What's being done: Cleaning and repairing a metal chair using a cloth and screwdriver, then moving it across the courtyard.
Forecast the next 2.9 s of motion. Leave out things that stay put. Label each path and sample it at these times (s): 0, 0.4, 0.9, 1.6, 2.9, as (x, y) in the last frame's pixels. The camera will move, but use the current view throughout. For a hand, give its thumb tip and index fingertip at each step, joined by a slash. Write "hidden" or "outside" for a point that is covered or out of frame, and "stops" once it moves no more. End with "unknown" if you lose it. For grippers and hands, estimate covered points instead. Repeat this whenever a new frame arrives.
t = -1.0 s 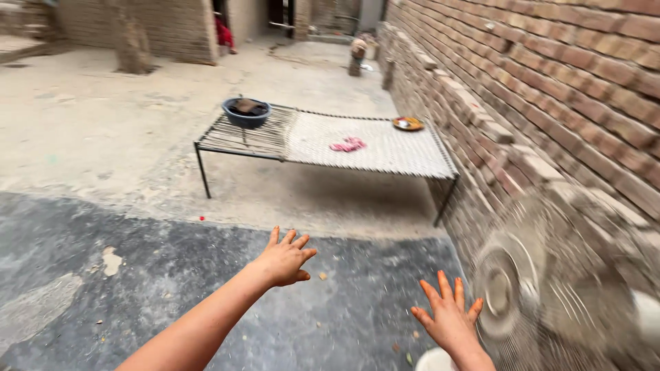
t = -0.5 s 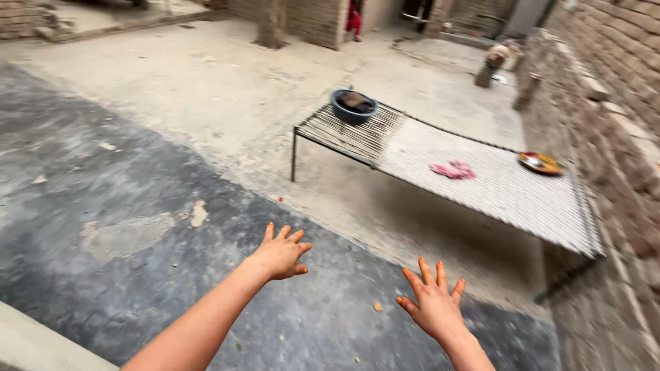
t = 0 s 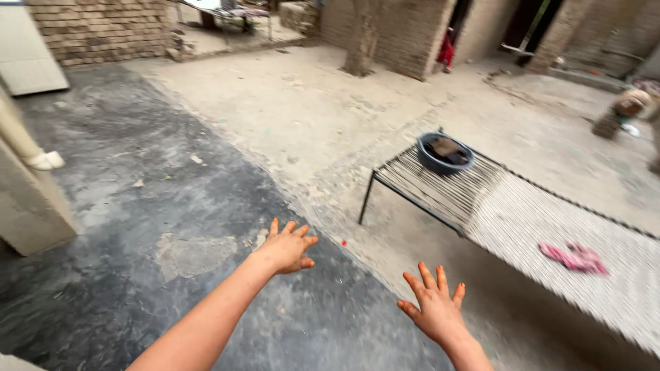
left hand: (311, 266)/(315, 238) (270, 206)/(269, 187) (217, 172)/(209, 162) (146, 104)/(138, 94) (81, 48)/(74, 44)
right hand: (400, 304)/(408, 275) (348, 217)/(351, 198) (280, 163)/(275, 150) (198, 103)/(194, 93) (126, 53)/(122, 48)

